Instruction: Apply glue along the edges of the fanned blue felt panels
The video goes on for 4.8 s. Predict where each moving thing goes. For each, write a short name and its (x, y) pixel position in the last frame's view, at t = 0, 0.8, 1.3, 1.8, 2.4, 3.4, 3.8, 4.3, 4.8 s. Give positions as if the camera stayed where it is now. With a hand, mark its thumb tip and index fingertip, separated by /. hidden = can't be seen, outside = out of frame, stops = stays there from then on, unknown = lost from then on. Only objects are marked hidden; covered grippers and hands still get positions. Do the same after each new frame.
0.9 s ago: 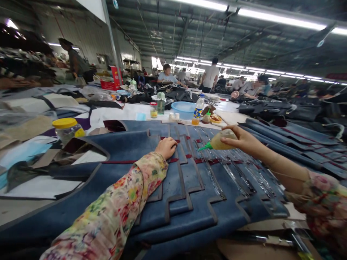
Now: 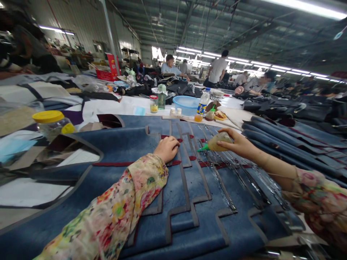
glue squeeze bottle with green nozzle: (219, 142) (213, 133) (211, 130) (209, 128) (205, 122) (205, 122) (199, 117) (207, 124) (199, 117)
right hand: (216, 142)/(217, 133) (212, 133)/(213, 125) (210, 131)/(212, 123) (209, 128)/(211, 120) (203, 119)/(205, 114) (203, 115)/(204, 115) (198, 111)/(201, 111) (203, 118)/(203, 117) (197, 112)/(200, 111)

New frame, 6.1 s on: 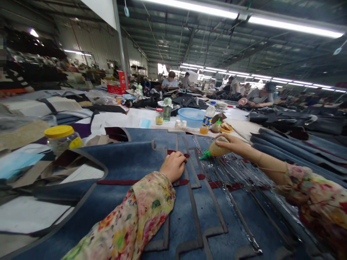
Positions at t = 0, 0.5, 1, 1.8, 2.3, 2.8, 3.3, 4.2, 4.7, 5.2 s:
glue squeeze bottle with green nozzle: (219, 147) (225, 159) (224, 148) (217, 152) (220, 155) (223, 156) (226, 162) (247, 194) (252, 202) (248, 199)
right hand: (216, 142)/(215, 140) (220, 151)/(218, 149) (222, 141)/(220, 139) (213, 145)/(213, 142) (216, 149)/(214, 146) (219, 149)/(217, 148) (221, 155)/(218, 153) (242, 185)/(233, 175) (250, 199)/(239, 183) (247, 194)/(236, 178)

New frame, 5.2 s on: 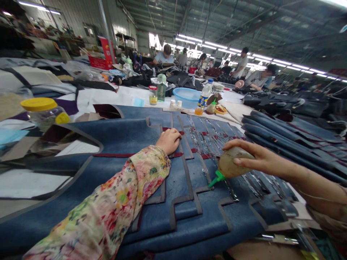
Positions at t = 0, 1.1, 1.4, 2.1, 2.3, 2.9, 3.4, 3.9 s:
glue squeeze bottle with green nozzle: (233, 163) (215, 138) (208, 131) (206, 123) (211, 131) (212, 139) (206, 133) (205, 131)
right hand: (232, 159)/(224, 148) (215, 135)/(213, 128) (208, 128)/(207, 121) (205, 119)/(205, 114) (208, 126)/(207, 123) (212, 134)/(209, 129) (205, 131)/(204, 124) (204, 129)/(203, 123)

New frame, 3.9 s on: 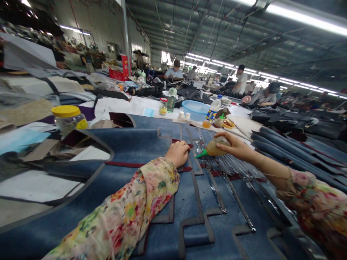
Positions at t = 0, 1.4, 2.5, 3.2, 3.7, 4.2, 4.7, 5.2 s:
glue squeeze bottle with green nozzle: (216, 147) (203, 125) (207, 127) (203, 126) (209, 134) (213, 142) (217, 151) (222, 154)
right hand: (216, 145)/(215, 138) (202, 122)/(204, 118) (204, 121)/(205, 120) (200, 119)/(202, 118) (208, 128)/(207, 126) (210, 137)/(209, 134) (214, 145)/(211, 143) (219, 148)/(216, 145)

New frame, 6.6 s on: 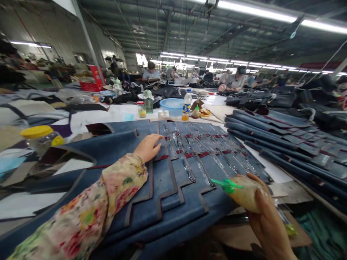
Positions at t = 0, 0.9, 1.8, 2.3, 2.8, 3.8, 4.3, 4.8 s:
glue squeeze bottle with green nozzle: (247, 193) (190, 127) (174, 123) (174, 124) (178, 132) (181, 138) (182, 140) (185, 144)
left hand: (159, 144)/(163, 139) (134, 165)/(138, 161) stops
right hand: (255, 188)/(247, 176) (190, 123)/(191, 112) (168, 119)/(172, 115) (169, 120)/(173, 117) (173, 126)/(175, 125) (177, 131)/(177, 132) (178, 132)/(179, 132) (180, 137)/(179, 136)

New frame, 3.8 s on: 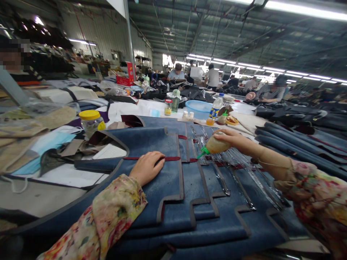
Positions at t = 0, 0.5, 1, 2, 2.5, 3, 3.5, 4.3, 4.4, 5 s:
glue squeeze bottle with green nozzle: (217, 144) (218, 145) (222, 151) (232, 174) (228, 169) (225, 161) (217, 149) (207, 133) (206, 132) (212, 142)
right hand: (214, 135)/(212, 137) (217, 137)/(214, 136) (219, 143)/(215, 141) (234, 171)/(224, 160) (233, 171)/(224, 157) (225, 157)/(218, 147) (219, 147)/(215, 138) (207, 131)/(206, 124) (206, 129)/(206, 122) (211, 136)/(208, 134)

